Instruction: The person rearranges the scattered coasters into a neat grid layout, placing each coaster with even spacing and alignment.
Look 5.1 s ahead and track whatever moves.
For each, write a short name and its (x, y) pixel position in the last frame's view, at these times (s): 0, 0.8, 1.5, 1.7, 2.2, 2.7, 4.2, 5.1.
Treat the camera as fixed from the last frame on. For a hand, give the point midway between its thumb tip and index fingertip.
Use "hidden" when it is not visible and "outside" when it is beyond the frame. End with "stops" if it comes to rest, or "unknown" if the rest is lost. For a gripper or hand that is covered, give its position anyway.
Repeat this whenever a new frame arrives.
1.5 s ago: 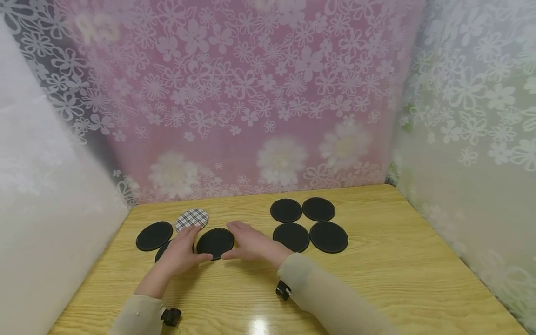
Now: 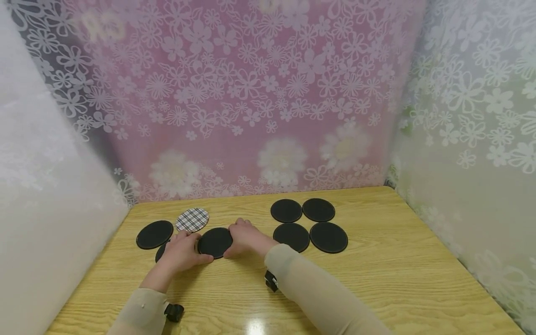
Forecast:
round black coaster: (214, 243) (215, 242) (215, 242) (215, 242) (222, 238) (242, 229) (254, 235) (254, 236)
left hand: (214, 248) (214, 249) (214, 247) (214, 247) (221, 241) (239, 232) (250, 239) (250, 240)
right hand: (233, 244) (234, 244) (233, 243) (233, 243) (240, 238) (257, 229) (268, 234) (271, 235)

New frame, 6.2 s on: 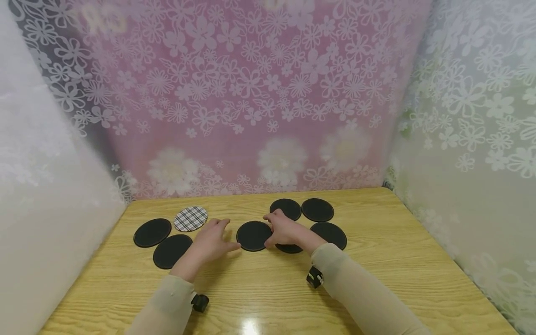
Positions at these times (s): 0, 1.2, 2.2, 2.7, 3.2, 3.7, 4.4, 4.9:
left hand: (240, 231) (183, 239) (172, 252) (172, 257) (173, 258) (174, 259) (175, 257) (176, 255)
right hand: (269, 230) (221, 230) (194, 249) (194, 251) (193, 252) (198, 251) stops

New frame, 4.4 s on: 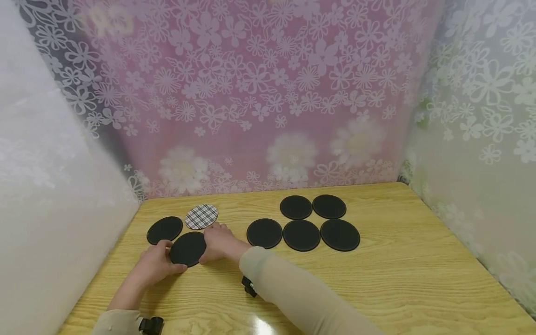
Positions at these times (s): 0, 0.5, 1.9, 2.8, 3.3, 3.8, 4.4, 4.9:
round black coaster: (188, 249) (188, 247) (224, 221) (258, 204) (261, 203) stops
left hand: (186, 255) (186, 253) (221, 226) (255, 206) (259, 205) stops
right hand: (210, 248) (210, 246) (241, 221) (274, 206) (278, 204) stops

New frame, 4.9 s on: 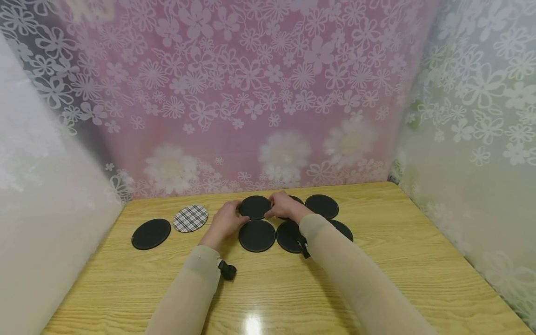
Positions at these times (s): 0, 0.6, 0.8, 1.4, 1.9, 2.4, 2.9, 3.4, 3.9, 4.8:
round plaid coaster: (191, 219) (191, 219) (191, 219) (191, 219) (191, 219) (191, 219) (191, 219) (191, 217) (196, 222) (201, 234)
left hand: (251, 209) (252, 211) (252, 211) (253, 211) (250, 210) (222, 210) (198, 213) (196, 216) (201, 221) (200, 238)
right hand: (272, 208) (273, 209) (273, 209) (273, 209) (273, 206) (256, 201) (236, 210) (224, 219) (223, 223) (220, 237)

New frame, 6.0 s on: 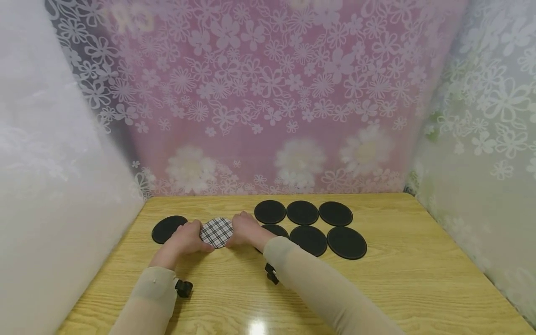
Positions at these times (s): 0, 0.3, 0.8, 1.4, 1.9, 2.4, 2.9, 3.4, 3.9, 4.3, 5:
round plaid coaster: (217, 233) (217, 230) (225, 226) (233, 234) (234, 236) (235, 236) stops
left hand: (215, 242) (215, 238) (222, 231) (228, 242) (228, 243) (230, 242) (230, 243) (230, 243) (230, 243) (230, 243) (208, 221)
right hand: (236, 235) (237, 231) (242, 227) (251, 236) (253, 238) (255, 235) (255, 236) (255, 236) (255, 236) (255, 235) (241, 221)

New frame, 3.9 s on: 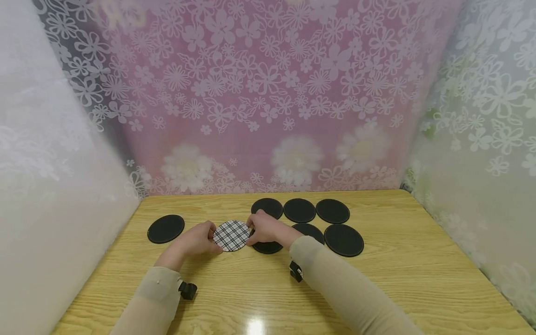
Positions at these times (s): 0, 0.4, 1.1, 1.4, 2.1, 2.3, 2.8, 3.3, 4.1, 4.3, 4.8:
round black coaster: (166, 229) (166, 229) (166, 229) (166, 229) (167, 228) (167, 228) (168, 231) (172, 243) (173, 245) (176, 244) (179, 244)
left hand: (226, 242) (227, 242) (204, 221) (183, 217) (173, 226) (173, 227) (172, 233) (173, 245) (170, 250) stops
right hand: (252, 235) (252, 234) (238, 220) (225, 218) (216, 226) unknown

